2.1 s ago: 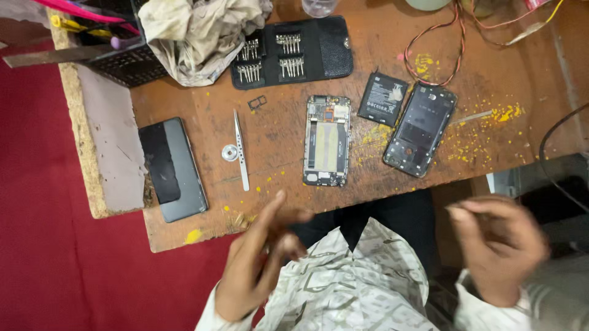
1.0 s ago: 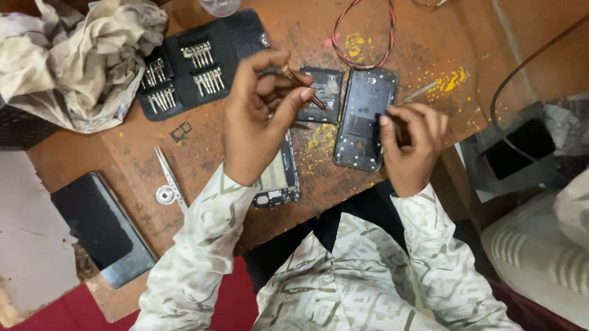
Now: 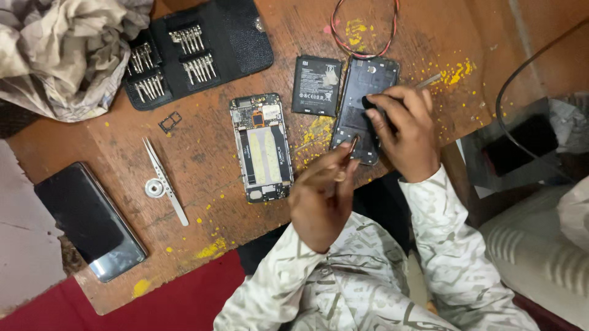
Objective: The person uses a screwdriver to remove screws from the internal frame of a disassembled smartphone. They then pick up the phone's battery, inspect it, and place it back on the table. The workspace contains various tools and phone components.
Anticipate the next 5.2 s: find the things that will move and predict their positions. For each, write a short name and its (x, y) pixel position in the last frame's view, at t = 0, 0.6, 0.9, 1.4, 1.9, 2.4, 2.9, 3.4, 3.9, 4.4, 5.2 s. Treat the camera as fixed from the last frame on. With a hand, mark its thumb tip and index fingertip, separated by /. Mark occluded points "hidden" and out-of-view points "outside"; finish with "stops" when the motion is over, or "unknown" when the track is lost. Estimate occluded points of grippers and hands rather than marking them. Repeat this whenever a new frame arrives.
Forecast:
copper-colored precision screwdriver: (346, 158) (335, 140) (334, 140) (227, 161) (211, 151) (221, 151) (224, 150) (225, 148) (226, 148) stops
black phone back cover: (364, 110) (366, 123) (368, 123) (357, 119) (340, 124) stops
left hand: (354, 164)/(327, 166) (342, 147)/(323, 153) (339, 147)/(317, 153) (224, 174)/(189, 175) (206, 160)/(185, 152) (220, 160)/(207, 153) (222, 160)/(209, 153) (222, 153)/(209, 149) (223, 154)/(212, 150) stops
right hand: (370, 111)/(372, 97) (372, 129)/(375, 114) (374, 128)/(377, 115) (369, 122)/(375, 113) (281, 198)/(292, 156) (259, 211)/(285, 146) stops

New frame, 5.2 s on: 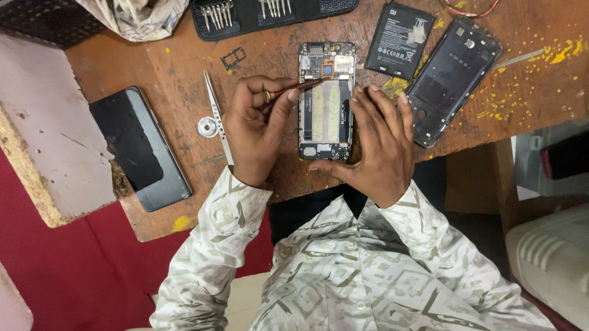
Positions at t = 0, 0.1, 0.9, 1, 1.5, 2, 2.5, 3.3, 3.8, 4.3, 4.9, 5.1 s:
copper-colored precision screwdriver: (296, 88) (297, 88) (297, 89) (297, 89) (298, 88) (318, 61) (330, 55) (323, 43) (335, 46) (330, 48) (328, 46) (331, 50)
left hand: (291, 95)/(280, 87) (291, 95)/(280, 88) (291, 96)/(280, 88) (292, 96)/(281, 89) (294, 95)/(283, 87) (327, 67)/(310, 43) (336, 60)/(349, 35) (335, 57)/(329, 25) (335, 59)/(332, 30) (351, 69)/(336, 28) (340, 59)/(331, 39) (328, 51)/(337, 43)

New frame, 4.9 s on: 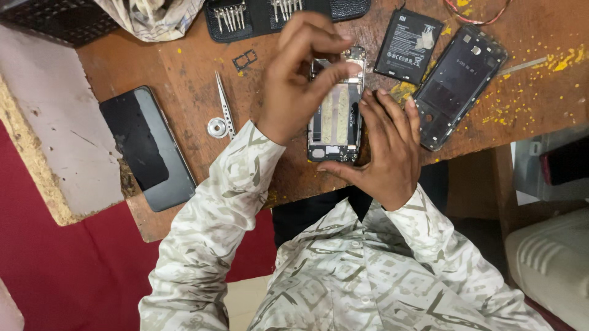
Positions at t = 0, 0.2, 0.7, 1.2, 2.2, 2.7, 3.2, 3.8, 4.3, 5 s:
copper-colored precision screwdriver: (341, 55) (345, 59) (346, 60) (347, 56) (348, 55) (348, 53) (352, 55) (295, 28) (364, 50) (432, 53)
left hand: (352, 67)/(346, 48) (342, 60)/(351, 52) (348, 65)/(349, 48) (346, 61)/(357, 44) (360, 65)/(351, 50) (352, 61)/(350, 40) (361, 68)/(357, 40) (296, 21)/outside (363, 46)/(337, 21) (433, 55)/(418, 39)
right hand: (320, 167)/(363, 104) (320, 167)/(363, 104) (319, 167)/(363, 102) (320, 167)/(363, 104) (319, 168)/(363, 104) (320, 168)/(364, 105) (320, 167)/(364, 104) (324, 165)/(366, 103) (459, 93)/(485, 74) (450, 104)/(465, 83)

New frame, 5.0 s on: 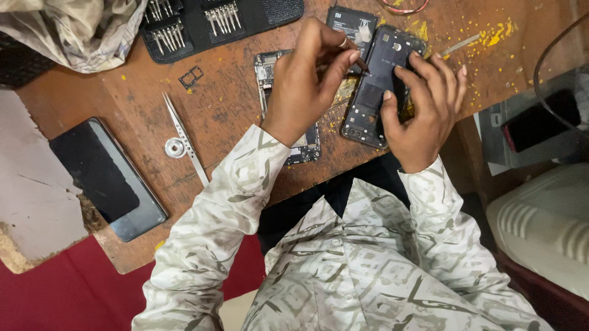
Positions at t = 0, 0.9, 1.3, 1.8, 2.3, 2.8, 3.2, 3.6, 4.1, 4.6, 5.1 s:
copper-colored precision screwdriver: (351, 53) (353, 58) (352, 58) (285, 47) (258, 75) (274, 86) (278, 85) (280, 85) (281, 85) stops
left hand: (352, 54)/(333, 43) (350, 56)/(333, 46) (350, 57)/(331, 48) (281, 52)/(253, 43) (249, 69)/(223, 62) (269, 90)/(249, 77) (272, 88)/(253, 77) (274, 86)/(256, 76) (276, 90)/(259, 80) (280, 92)/(262, 81) (280, 91)/(264, 83)
right hand: (388, 95)/(397, 73) (386, 94)/(395, 74) (386, 95)/(395, 75) (384, 94)/(395, 74) (379, 113)/(398, 81) (291, 172)/(313, 132) (286, 178)/(318, 128) stops

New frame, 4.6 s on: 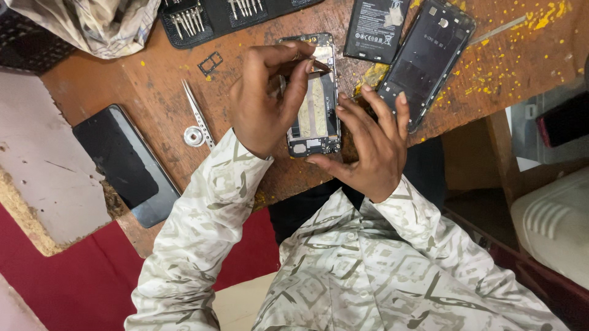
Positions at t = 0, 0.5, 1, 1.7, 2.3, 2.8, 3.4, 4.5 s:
copper-colored precision screwdriver: (312, 61) (312, 61) (311, 61) (314, 64) (335, 53) (332, 45) (337, 51) (334, 45)
left hand: (307, 67)/(288, 53) (307, 65)/(291, 55) (306, 65)/(289, 54) (313, 68)/(300, 59) (339, 52)/(340, 35) (324, 43)/(321, 29) (338, 56)/(343, 36) (350, 51)/(343, 38)

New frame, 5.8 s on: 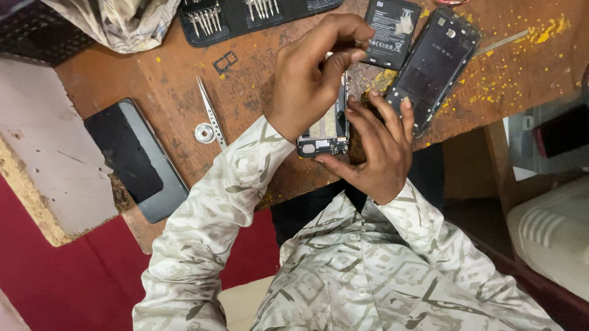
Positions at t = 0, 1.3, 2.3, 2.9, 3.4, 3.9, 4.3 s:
copper-colored precision screwdriver: (355, 46) (339, 25) (438, 44) (431, 49) (430, 54) (430, 54) (397, 28)
left hand: (357, 50)/(363, 30) (348, 40)/outside (433, 51)/(424, 32) (423, 57)/(414, 41) (424, 58)/(416, 46) (424, 58)/(418, 42) (385, 33)/(365, 22)
right hand: (318, 156)/(349, 112) (344, 146)/(372, 111) (447, 99)/(468, 69) stops

